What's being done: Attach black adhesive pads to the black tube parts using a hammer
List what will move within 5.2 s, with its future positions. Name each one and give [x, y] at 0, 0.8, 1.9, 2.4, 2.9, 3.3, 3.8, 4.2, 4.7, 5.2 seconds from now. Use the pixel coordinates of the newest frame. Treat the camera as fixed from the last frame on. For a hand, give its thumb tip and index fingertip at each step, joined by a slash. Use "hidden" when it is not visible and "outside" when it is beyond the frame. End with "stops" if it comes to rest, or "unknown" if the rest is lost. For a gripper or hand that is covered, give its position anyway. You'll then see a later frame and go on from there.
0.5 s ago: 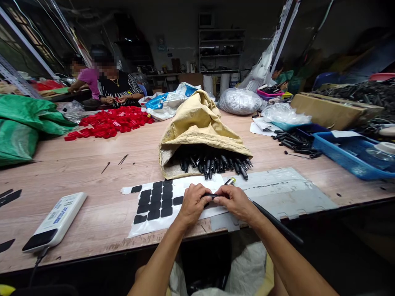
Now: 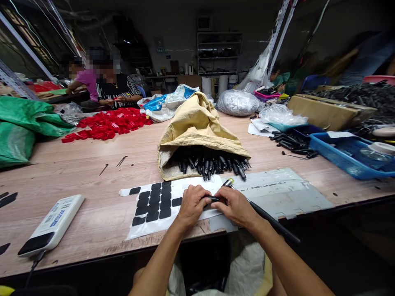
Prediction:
small mallet with black handle: [258, 209] [258, 209] [255, 208] [255, 208] [255, 207] [256, 207] [257, 208] [255, 207] [248, 220] [249, 220]
black tube part: [211, 199] [211, 197] [208, 196] [227, 255] hidden hidden hidden hidden hidden hidden
left hand: [209, 199]/[212, 198] [209, 196]/[212, 198] [209, 196]/[211, 197] [229, 256]/[233, 251] [225, 259]/[226, 258] [188, 167]/[183, 167] [207, 195]/[205, 190] [212, 203]/[212, 198] stops
right hand: [214, 205]/[217, 202] [212, 202]/[218, 205] [235, 192]/[235, 192] [236, 192]/[235, 192] [236, 192]/[235, 192] [235, 192]/[235, 191] [235, 192]/[235, 191] [237, 191]/[234, 185] [227, 203]/[220, 190] [232, 201]/[224, 190]

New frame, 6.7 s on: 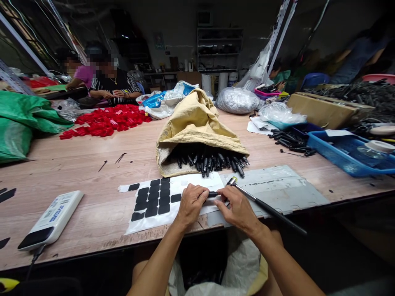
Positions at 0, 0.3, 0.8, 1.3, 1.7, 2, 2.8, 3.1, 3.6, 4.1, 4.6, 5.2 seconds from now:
small mallet with black handle: [262, 205] [262, 205] [262, 205] [262, 205] [260, 204] [253, 207] [258, 203] stops
left hand: [208, 191]/[211, 197] [208, 190]/[204, 204] [209, 193]/[205, 206] [209, 193]/[204, 206] [210, 194]/[212, 194] [212, 198]/[212, 194] [207, 187]/[205, 200] [206, 187]/[205, 200] [212, 197]/[213, 205] [210, 277]/[215, 261] [217, 159]/[225, 155] [214, 193]/[212, 188]
right hand: [217, 200]/[217, 196] [221, 199]/[219, 194] [211, 205]/[216, 204] [214, 205]/[218, 202] [244, 194]/[245, 191] [238, 193]/[232, 189] [244, 190]/[239, 186] stops

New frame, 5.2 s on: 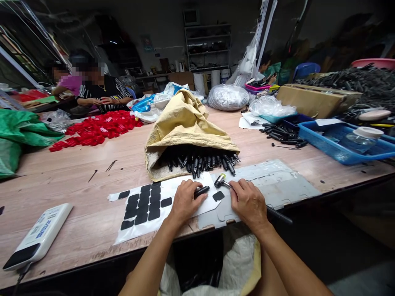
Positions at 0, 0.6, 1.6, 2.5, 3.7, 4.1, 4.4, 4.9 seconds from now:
small mallet with black handle: [249, 198] [239, 205] [233, 210] [252, 198] stops
black tube part: [200, 192] [199, 193] [199, 193] [199, 192] [199, 192] [199, 191] [213, 225] hidden
left hand: [205, 194]/[203, 189] [202, 197]/[201, 192] [203, 197]/[202, 193] [200, 190]/[202, 194] [199, 188]/[200, 197] [199, 187]/[200, 196] [214, 226]/[216, 230] [207, 267]/[210, 254]
right hand: [233, 189]/[230, 184] [223, 193]/[218, 185] [216, 199]/[208, 188] [236, 188]/[231, 183] [219, 181]/[219, 175] [247, 173]/[248, 174] stops

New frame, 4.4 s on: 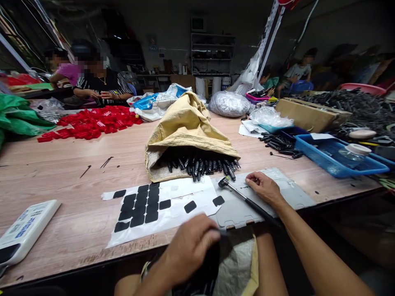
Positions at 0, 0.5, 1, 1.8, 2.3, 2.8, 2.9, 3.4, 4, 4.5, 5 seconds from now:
small mallet with black handle: [251, 203] [251, 203] [251, 203] [251, 204] [243, 216] [240, 215] [242, 215] [255, 207] stops
left hand: [216, 232]/[218, 236] [204, 276]/[207, 262] [190, 159]/[187, 160] [204, 200]/[203, 196] [205, 201]/[204, 196] [204, 200]/[204, 195] [204, 200]/[204, 195] [200, 190]/[200, 201] [202, 193]/[201, 203] [196, 276]/[197, 273] [189, 170]/[185, 171]
right hand: [247, 180]/[248, 181] [247, 181]/[248, 181] [248, 180]/[248, 181] [240, 192]/[241, 190] [229, 203]/[225, 194] [227, 207]/[216, 190] [229, 206]/[218, 189] [244, 199]/[233, 187] [236, 194]/[232, 187] stops

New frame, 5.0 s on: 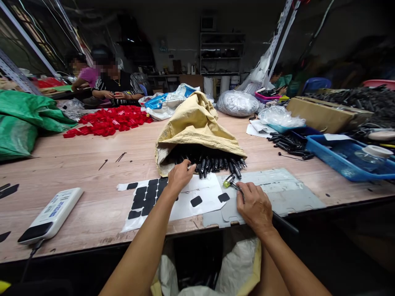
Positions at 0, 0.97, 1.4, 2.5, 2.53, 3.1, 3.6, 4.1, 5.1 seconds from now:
small mallet with black handle: [257, 203] [256, 203] [258, 204] [246, 211] [245, 212] [258, 205] stops
black tube part: [188, 167] [211, 191] [210, 194] [209, 194] [209, 194] [210, 193] [213, 196] stops
left hand: [196, 167]/[192, 167] [212, 195]/[210, 189] [212, 197]/[209, 193] [211, 198]/[210, 194] [211, 198]/[210, 194] [210, 193]/[211, 195] stops
right hand: [241, 192]/[238, 184] [240, 192]/[238, 184] [241, 188]/[237, 183] [231, 192]/[224, 182] [231, 193]/[223, 183] [235, 192]/[230, 183] [217, 200]/[213, 195] [217, 200]/[214, 195] [218, 200]/[220, 196]

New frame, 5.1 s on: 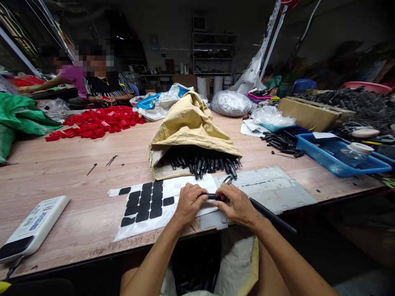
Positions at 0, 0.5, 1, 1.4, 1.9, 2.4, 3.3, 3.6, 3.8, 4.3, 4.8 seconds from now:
small mallet with black handle: [254, 202] [254, 202] [254, 204] [254, 203] [254, 203] [255, 202] [252, 209] [240, 215] [235, 217] [245, 209] [250, 202]
black tube part: hidden hidden hidden hidden hidden [194, 174] [204, 197] stops
left hand: [207, 195]/[209, 197] [207, 197]/[209, 197] [207, 202]/[209, 199] [199, 272]/[207, 263] [186, 170]/[193, 167] [190, 176]/[192, 175] [205, 200]/[206, 195] [204, 200]/[205, 196] [204, 200]/[204, 198] [205, 197]/[206, 196] [203, 192]/[204, 199]
right hand: [215, 202]/[217, 198] [212, 203]/[216, 201] [233, 187]/[234, 187] [233, 186]/[234, 188] [233, 186]/[235, 188] [233, 186]/[234, 188] [233, 191]/[234, 189] [221, 198]/[215, 191] [216, 198]/[209, 192] [226, 193]/[220, 187] [219, 195]/[215, 187]

